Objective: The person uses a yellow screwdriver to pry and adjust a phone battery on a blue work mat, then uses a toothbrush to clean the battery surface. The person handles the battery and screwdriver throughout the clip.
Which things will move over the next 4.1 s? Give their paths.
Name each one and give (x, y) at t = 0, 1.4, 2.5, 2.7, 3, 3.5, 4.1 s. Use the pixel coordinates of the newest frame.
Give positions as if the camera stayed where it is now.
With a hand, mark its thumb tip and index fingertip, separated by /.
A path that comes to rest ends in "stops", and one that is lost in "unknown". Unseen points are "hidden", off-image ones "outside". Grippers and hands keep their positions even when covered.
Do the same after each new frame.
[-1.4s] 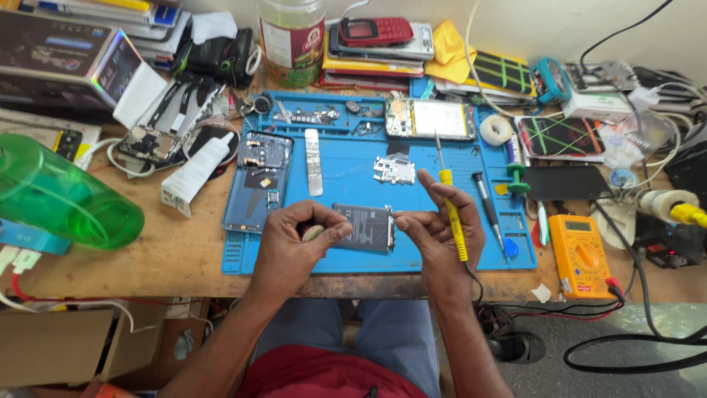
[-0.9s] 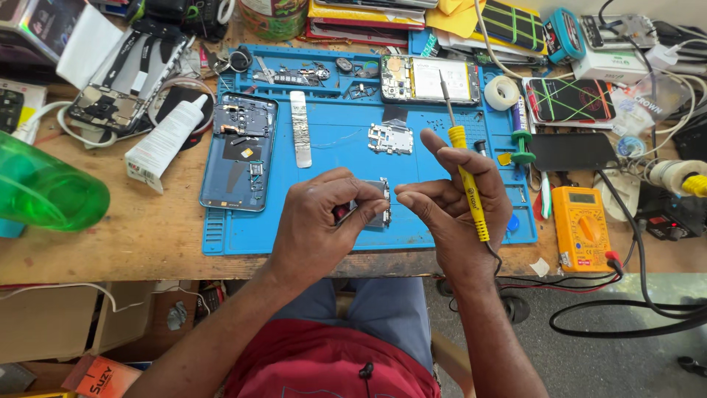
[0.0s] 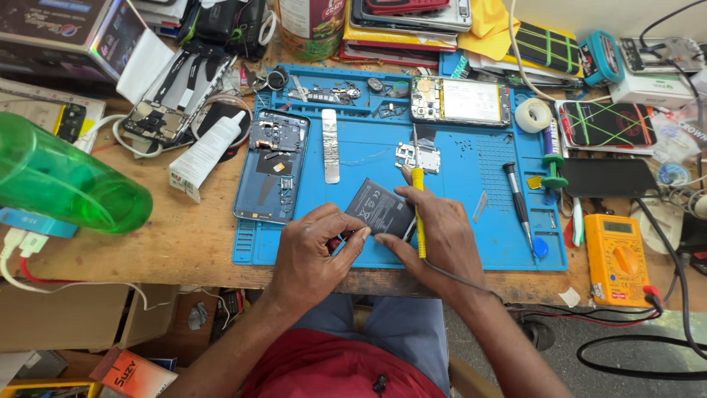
yellow-handled soldering iron (screwdriver-like tool): (419, 199) (447, 215) (456, 179) (458, 170) (479, 184) (485, 211) (482, 218)
black Mi phone battery: (381, 212) (405, 220) (401, 211) stops
small solder wire spool: (335, 243) (351, 257) hidden hidden hidden hidden hidden
left hand: (365, 233)/(364, 229) (376, 264)/(374, 259) (404, 197)/(402, 191) (393, 188)/(388, 187) (387, 183)/(378, 180) (387, 188)/(385, 182) (392, 185)/(390, 182)
right hand: (383, 242)/(403, 189) (391, 255)/(432, 201) (413, 211)/(434, 169) (419, 201)/(438, 160) (448, 200)/(463, 173) (465, 207)/(477, 191) (464, 210)/(469, 196)

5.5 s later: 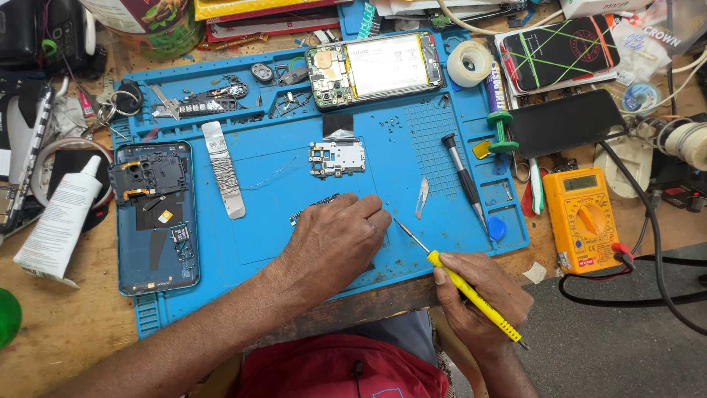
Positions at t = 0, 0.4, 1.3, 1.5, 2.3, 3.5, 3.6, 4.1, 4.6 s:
yellow-handled soldering iron (screwdriver-like tool): (455, 280) (456, 279) (456, 280) (456, 282) (452, 282) (452, 281) (451, 282) (466, 272) (432, 234)
left hand: (375, 231)/(368, 232) (374, 229)/(368, 231) (375, 230)/(368, 233) (373, 229)/(367, 232) (375, 231)/(368, 232) (374, 231)/(370, 231) (374, 231)/(369, 232) (359, 212)/(352, 212) (302, 215)/(296, 209)
right hand: (440, 265)/(446, 254) (441, 268)/(447, 254) (438, 267)/(445, 257) (438, 270)/(445, 258) (436, 272)/(441, 260) (435, 271)/(440, 259) (435, 272)/(440, 260) (451, 261)/(457, 249) (416, 228)/(422, 207)

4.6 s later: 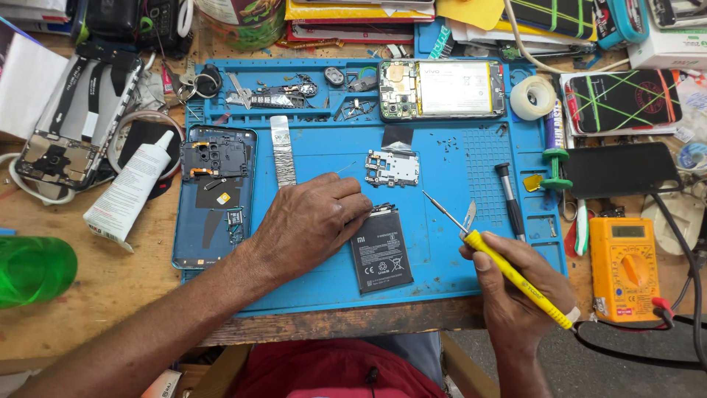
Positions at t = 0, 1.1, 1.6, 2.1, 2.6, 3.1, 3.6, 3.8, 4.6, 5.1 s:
yellow-handled soldering iron (screwdriver-like tool): (497, 261) (471, 243) (467, 239) (488, 250) (508, 311) (502, 308) stops
left hand: (366, 220)/(362, 213) (359, 213)/(349, 215) (359, 216)/(350, 216) (371, 222)/(366, 218) (426, 241)/(422, 242) stops
right hand: (481, 252)/(490, 232) (452, 235)/(456, 218) (451, 232)/(453, 215) (471, 238)/(475, 223) (493, 294)/(504, 283) (486, 292)/(498, 280) (487, 289)/(496, 278) (490, 291)/(498, 279) (482, 293)/(491, 281) (483, 293)/(493, 281)

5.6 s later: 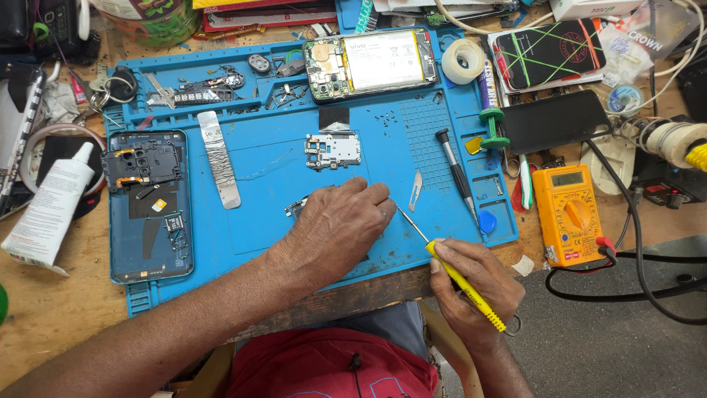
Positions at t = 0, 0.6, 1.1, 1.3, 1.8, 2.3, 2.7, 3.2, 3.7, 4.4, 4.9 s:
yellow-handled soldering iron (screwdriver-like tool): (451, 270) (430, 235) (399, 240) (396, 238) (395, 239) (382, 244) (400, 220) (388, 240) (383, 241) (378, 243) (384, 240)
left hand: (372, 220)/(374, 218) (294, 211)/(288, 206) (289, 204)/(279, 211) (289, 205)/(282, 209) (290, 207)/(287, 207) (286, 208)/(288, 206) (289, 207)/(291, 207) (289, 207)/(285, 208) (287, 209)/(287, 207) stops
right hand: (436, 257)/(440, 244) (416, 226)/(422, 208) (384, 233)/(386, 213) (380, 232)/(381, 211) (378, 233)/(380, 212) (366, 239)/(362, 221) (384, 218)/(382, 197) (366, 230)/(368, 215) (362, 232)/(362, 217) (360, 234)/(357, 219) (365, 230)/(363, 215)

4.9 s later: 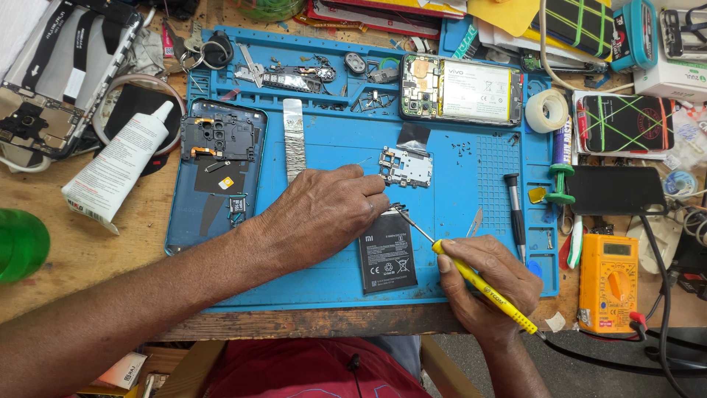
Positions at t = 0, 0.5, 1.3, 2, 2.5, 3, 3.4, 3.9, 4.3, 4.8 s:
yellow-handled soldering iron (screwdriver-like tool): (464, 270) (455, 270) (462, 269) (453, 269) (476, 258) (486, 228) (485, 227) (481, 226) stops
right hand: (442, 254)/(448, 240) (433, 257)/(439, 244) (439, 256)/(444, 242) (431, 257)/(437, 242) (453, 245)/(459, 231) (468, 228)/(468, 203) (462, 221)/(458, 212) (460, 223)/(454, 216) stops

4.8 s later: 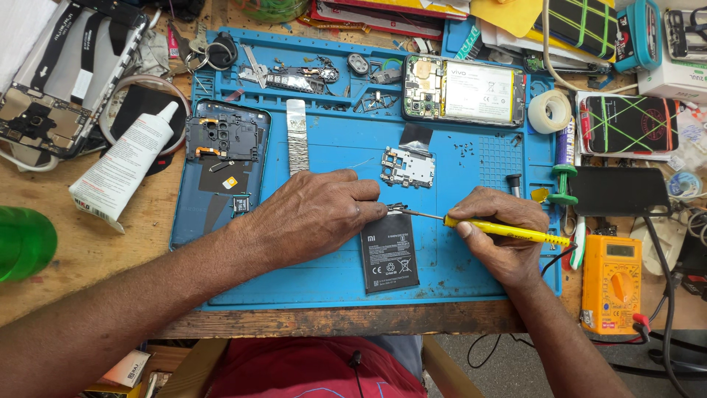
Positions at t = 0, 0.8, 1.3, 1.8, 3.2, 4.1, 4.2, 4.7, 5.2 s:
yellow-handled soldering iron (screwdriver-like tool): (481, 227) (480, 228) (479, 226) (479, 227) (539, 238) (499, 233) (470, 271) (443, 305) (496, 303)
black Mi phone battery: (389, 250) (389, 250) (389, 250) (389, 250) (389, 250) (394, 246) (393, 247) (377, 251) (373, 234)
left hand: (365, 223)/(377, 217) (363, 223)/(378, 215) (363, 223)/(378, 217) (363, 223)/(379, 215) (366, 214)/(360, 211) (377, 230)/(372, 198) (376, 226)/(371, 197) (364, 226)/(362, 198) (380, 232)/(387, 218)
right hand: (458, 224)/(453, 215) (457, 224)/(452, 218) (456, 223)/(451, 216) (456, 222)/(452, 216) (521, 230)/(516, 218) (469, 224)/(459, 201) (439, 275)/(443, 243) (403, 311)/(420, 278) (515, 322)/(481, 267)

